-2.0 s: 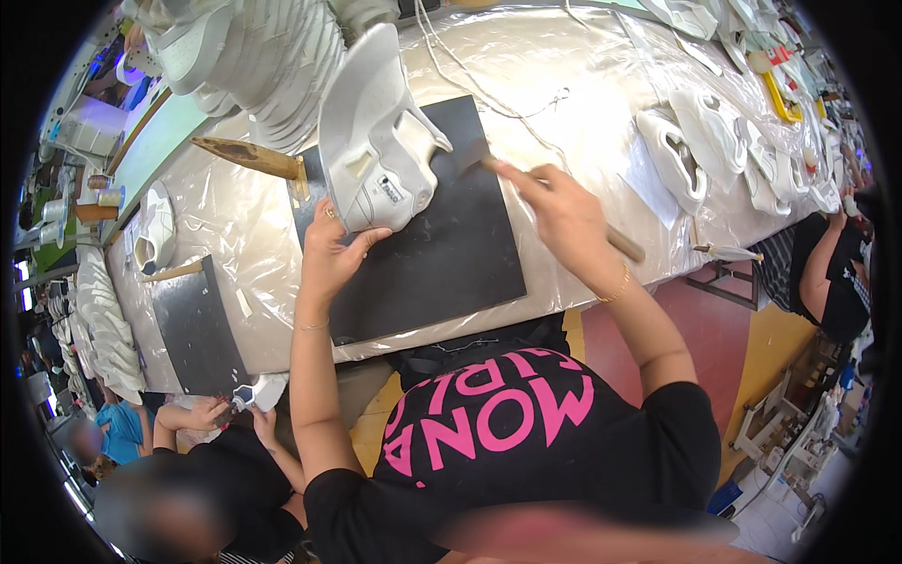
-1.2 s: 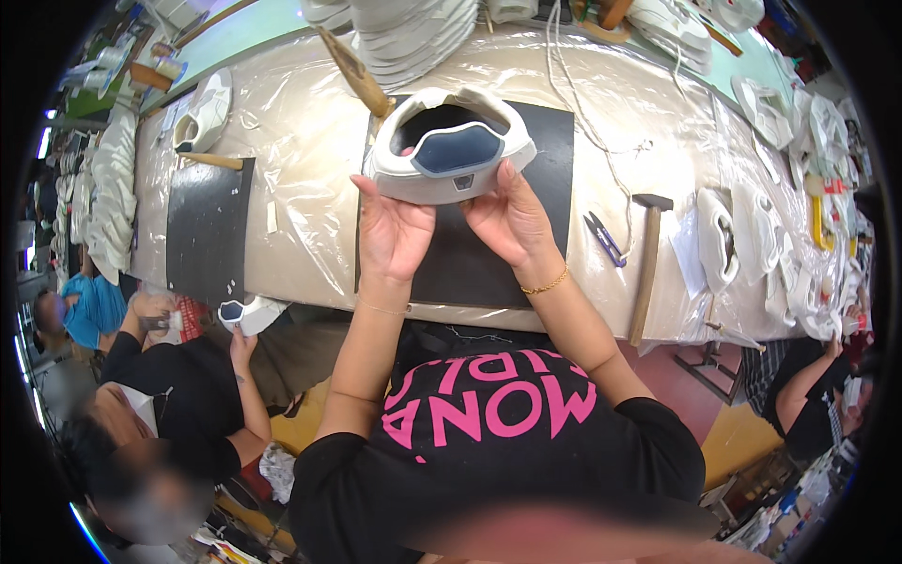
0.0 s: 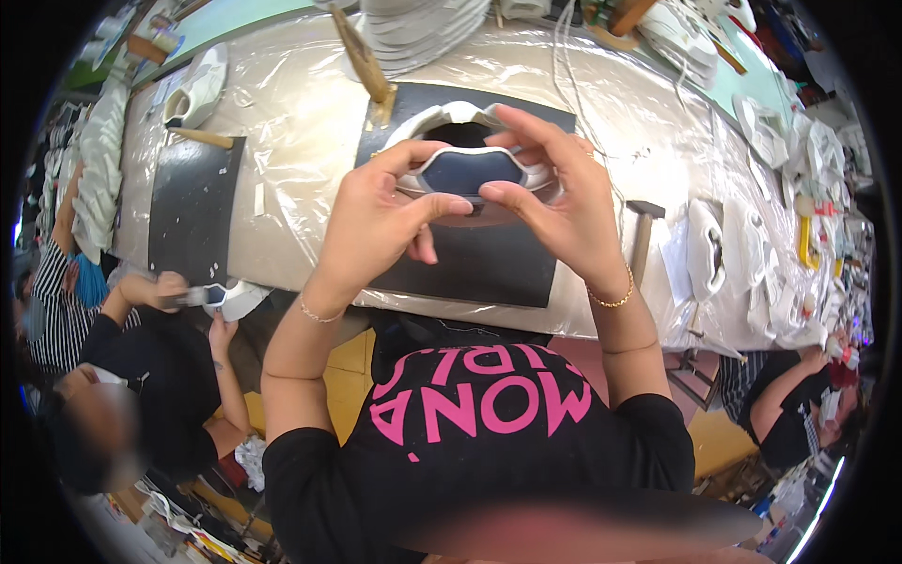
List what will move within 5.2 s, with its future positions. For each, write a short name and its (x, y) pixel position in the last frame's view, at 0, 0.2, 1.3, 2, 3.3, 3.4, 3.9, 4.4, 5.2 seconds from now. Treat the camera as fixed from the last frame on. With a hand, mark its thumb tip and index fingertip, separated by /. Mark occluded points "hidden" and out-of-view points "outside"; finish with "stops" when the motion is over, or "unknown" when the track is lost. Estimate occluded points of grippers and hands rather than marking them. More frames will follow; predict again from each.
white shoe upper with navy heel patch: (465, 162) (478, 157) (499, 162) (519, 104) (508, 159) (503, 160) (470, 198) (492, 197) (472, 199)
left hand: (460, 205)/(449, 158) (466, 200)/(452, 157) (493, 177)/(482, 155) (468, 45)/(467, 45) (489, 162)/(501, 131) (480, 164)/(493, 134) (437, 226)/(457, 207) (430, 216)/(454, 183) (359, 231)/(384, 209)
right hand: (482, 190)/(496, 111) (495, 192)/(507, 143) (506, 204)/(520, 170) (530, 95)/(529, 85) (546, 172)/(539, 142) (551, 180)/(544, 147) (518, 275)/(516, 247) (575, 228)/(584, 206) (506, 244)/(495, 204)

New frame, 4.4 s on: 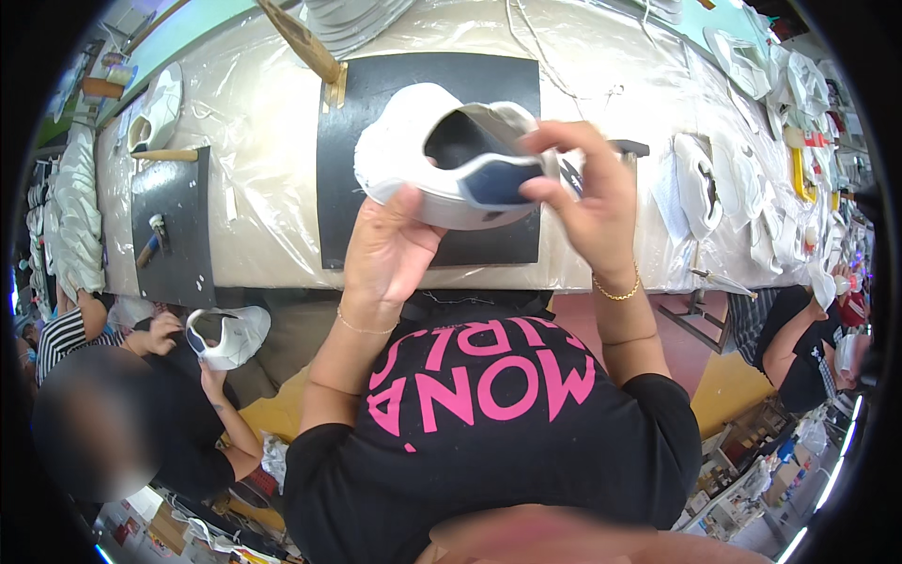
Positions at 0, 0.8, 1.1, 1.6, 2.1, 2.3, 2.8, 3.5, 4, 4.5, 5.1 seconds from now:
white shoe upper with navy heel patch: (451, 158) (434, 165) (443, 163) (441, 155) (436, 157) (434, 163) (416, 165) (412, 163) (432, 154) (445, 163) outside
left hand: (389, 190)/(413, 152) (325, 220)/(347, 193) (353, 226)/(367, 197) (425, 202)/(424, 154) (369, 218)/(390, 168) (355, 241)/(384, 194) (424, 252)/(405, 219) (422, 224)/(403, 209) (434, 226)/(419, 179) (464, 213)/(442, 116) (446, 75)/outside
right hand: (547, 176)/(553, 152) (472, 205)/(457, 165) (502, 197)/(477, 169) (555, 187)/(506, 153) (527, 180)/(481, 147) (485, 200)/(464, 167) (431, 231)/(420, 198) (438, 185)/(424, 160) (512, 143)/(499, 127) (492, 164)/(509, 87) (536, 138)/(536, 108)

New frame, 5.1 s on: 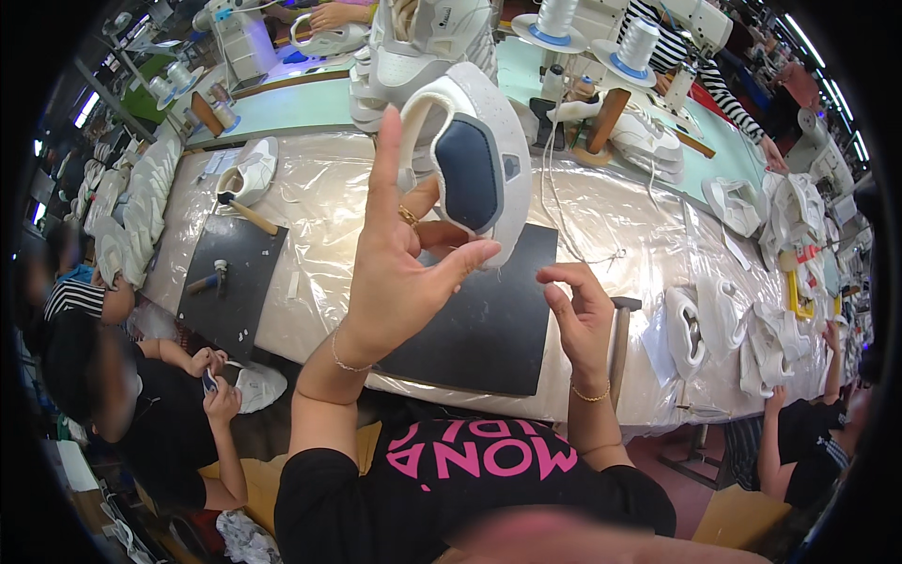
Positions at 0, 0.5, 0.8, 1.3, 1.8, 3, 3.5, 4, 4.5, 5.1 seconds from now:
white shoe upper with navy heel patch: (468, 162) (524, 252) (526, 253) (510, 267) (510, 260) outside outside outside hidden hidden
white shoe upper: (724, 331) (724, 331) (724, 331) (724, 331) (724, 331) (724, 331) (716, 307) (747, 281) (541, 251) (313, 256)
left hand: (492, 247)/(386, 111) (523, 305)/(473, 148) (522, 316)/(481, 153) (514, 319)/(527, 186) (512, 318)/(522, 181) outside outside (505, 10)/outside (544, 292)/(551, 254) (277, 287)/(289, 279)
right hand: (542, 291)/(545, 270) (521, 342)/(530, 215) (528, 377)/(517, 265) (533, 341)/(541, 218) (522, 366)/(511, 265) (604, 284)/(606, 263) (724, 304)/(742, 305) (761, 286)/(777, 293) (580, 286)/(604, 232) (675, 353)/(700, 340)

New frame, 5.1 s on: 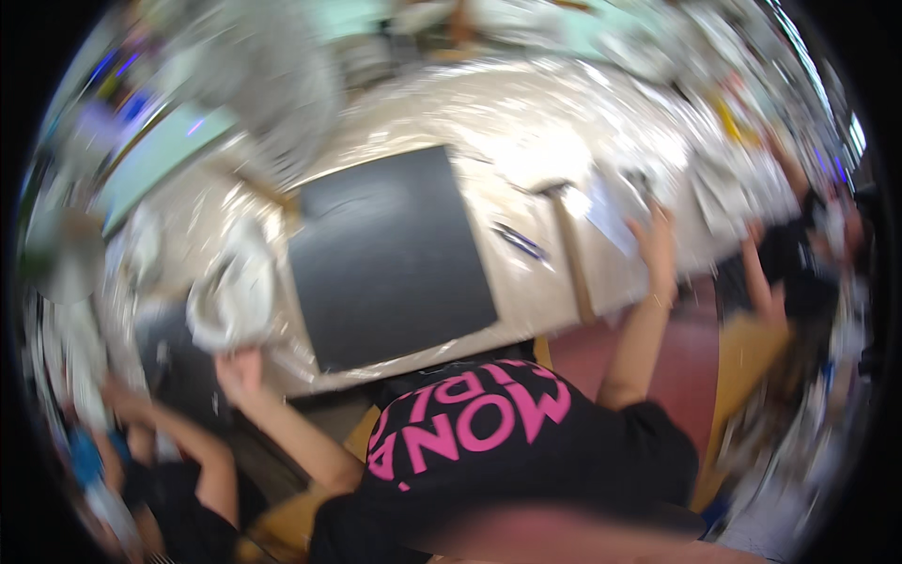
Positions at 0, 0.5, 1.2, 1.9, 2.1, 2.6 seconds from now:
white shoe upper: (637, 190) (624, 176) (377, 316) (225, 242) (232, 244) (232, 244)
left hand: (217, 339)/(224, 323) (180, 351)/(163, 345) (389, 361)/(355, 297) (204, 278)/(190, 248) (226, 297)/(205, 264) (454, 275)/(440, 239)
right hand: (629, 220)/(651, 198) (623, 189)/(637, 179) (532, 245)/(527, 197) (612, 186)/(619, 174) (689, 219)/(697, 199) (766, 176)/(765, 150)

